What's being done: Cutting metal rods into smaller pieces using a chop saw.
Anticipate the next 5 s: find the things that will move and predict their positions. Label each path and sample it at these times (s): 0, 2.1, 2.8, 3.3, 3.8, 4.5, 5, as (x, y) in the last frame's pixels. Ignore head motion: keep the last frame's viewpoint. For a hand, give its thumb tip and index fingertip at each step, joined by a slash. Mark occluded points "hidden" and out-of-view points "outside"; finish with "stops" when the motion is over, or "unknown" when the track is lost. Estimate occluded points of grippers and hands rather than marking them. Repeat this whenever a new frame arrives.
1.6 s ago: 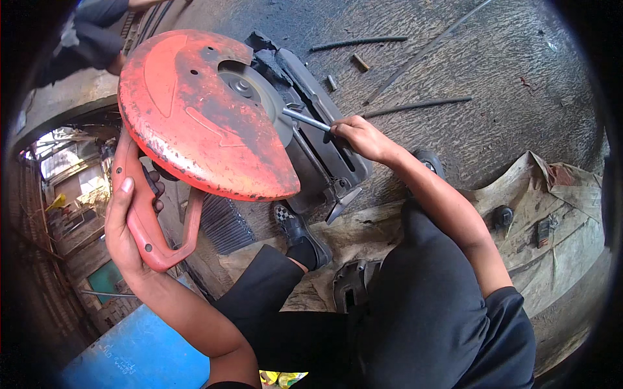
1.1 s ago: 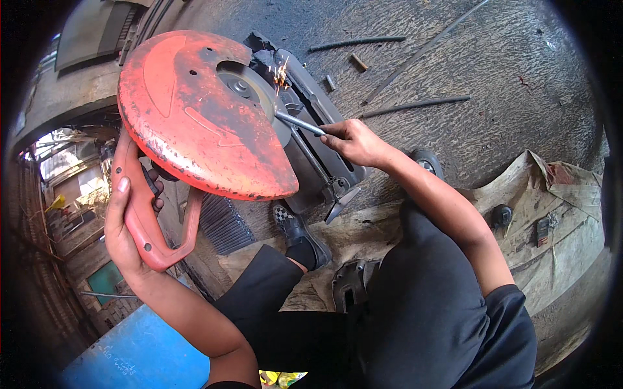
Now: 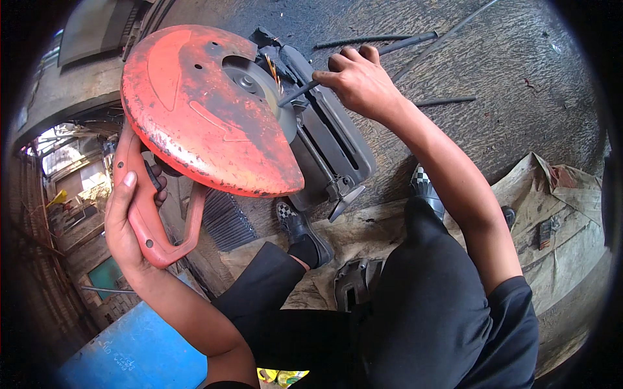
short gray metal rod: (354, 62) (355, 57) (361, 105) (357, 114) (390, 85) (374, 105) (356, 130)
left hand: (129, 169)/(134, 137) (125, 172)/(135, 158) (127, 169)/(137, 151) (120, 171)/(133, 157) (125, 173)/(135, 148) (121, 176)/(138, 147) (125, 169)/(138, 141)
right hand: (340, 82)/(318, 78) (334, 81)/(323, 81) (333, 104)/(344, 108) (338, 117)/(332, 107) (404, 89)/(406, 68) (373, 121)/(378, 115) (355, 131)/(349, 136)

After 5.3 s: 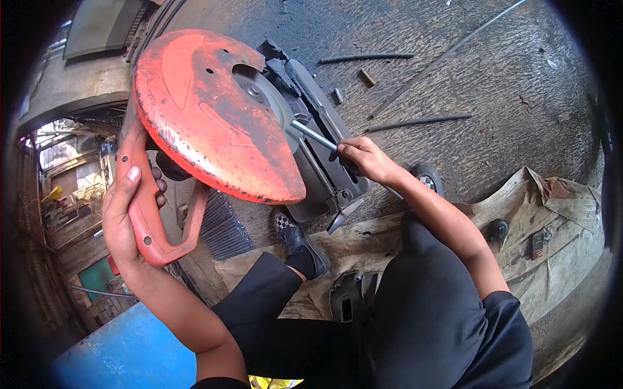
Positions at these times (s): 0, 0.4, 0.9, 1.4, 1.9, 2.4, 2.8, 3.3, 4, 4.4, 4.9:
short gray metal rod: (350, 157) (348, 159) (351, 152) (348, 149) (355, 141) (349, 144) (352, 149) stops
right hand: (339, 150)/(336, 162) (332, 147)/(329, 162) (333, 151)/(332, 150) (335, 150)/(334, 144) (341, 141)/(338, 134) (338, 145)/(331, 132) (335, 151)/(334, 142) (334, 144)/(333, 162) (334, 152)/(333, 150) (337, 152)/(334, 141) (340, 142)/(334, 159)

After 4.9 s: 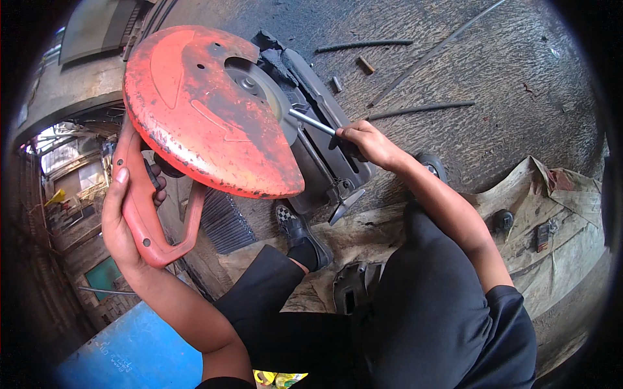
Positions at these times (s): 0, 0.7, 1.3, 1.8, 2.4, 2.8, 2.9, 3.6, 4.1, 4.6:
short gray metal rod: (352, 141) (348, 145) (348, 136) (347, 153) (348, 147) (351, 127) (360, 104) (360, 64) (358, 57) (372, 66)
right hand: (338, 132)/(333, 149) (331, 143)/(330, 143) (337, 136)/(335, 133) (332, 145)/(328, 159) (330, 145)/(328, 132) (337, 132)/(334, 121) (342, 109)/(337, 101) (341, 86)/(323, 81) (336, 86)/(323, 84) (350, 86)/(334, 84)

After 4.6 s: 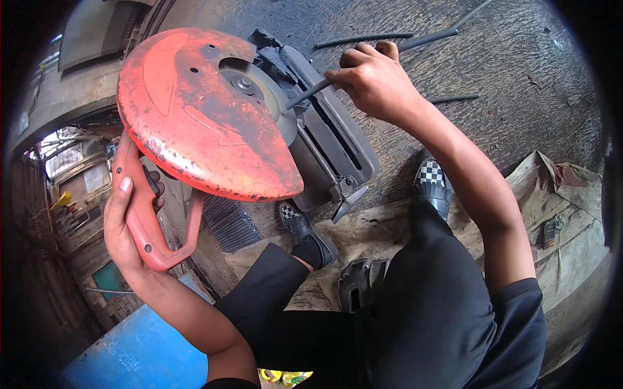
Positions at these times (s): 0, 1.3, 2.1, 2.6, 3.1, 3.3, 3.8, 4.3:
short gray metal rod: (370, 60) (359, 61) (249, 125) (94, 263) (104, 247) (114, 258) (200, 243) (228, 212)
left hand: (123, 177)/(134, 153) (121, 172)/(133, 153) (154, 213)/(120, 184) (90, 254)/(91, 224) (102, 250)/(106, 233) (108, 265)/(110, 252) (191, 238)/(201, 236) (223, 212)/(225, 216)
right hand: (348, 82)/(331, 80) (341, 86)/(326, 86) (244, 160)/(286, 147) (115, 295)/(99, 290) (92, 262)/(104, 246) (117, 293)/(121, 284) (208, 239)/(204, 234) (244, 222)/(241, 216)

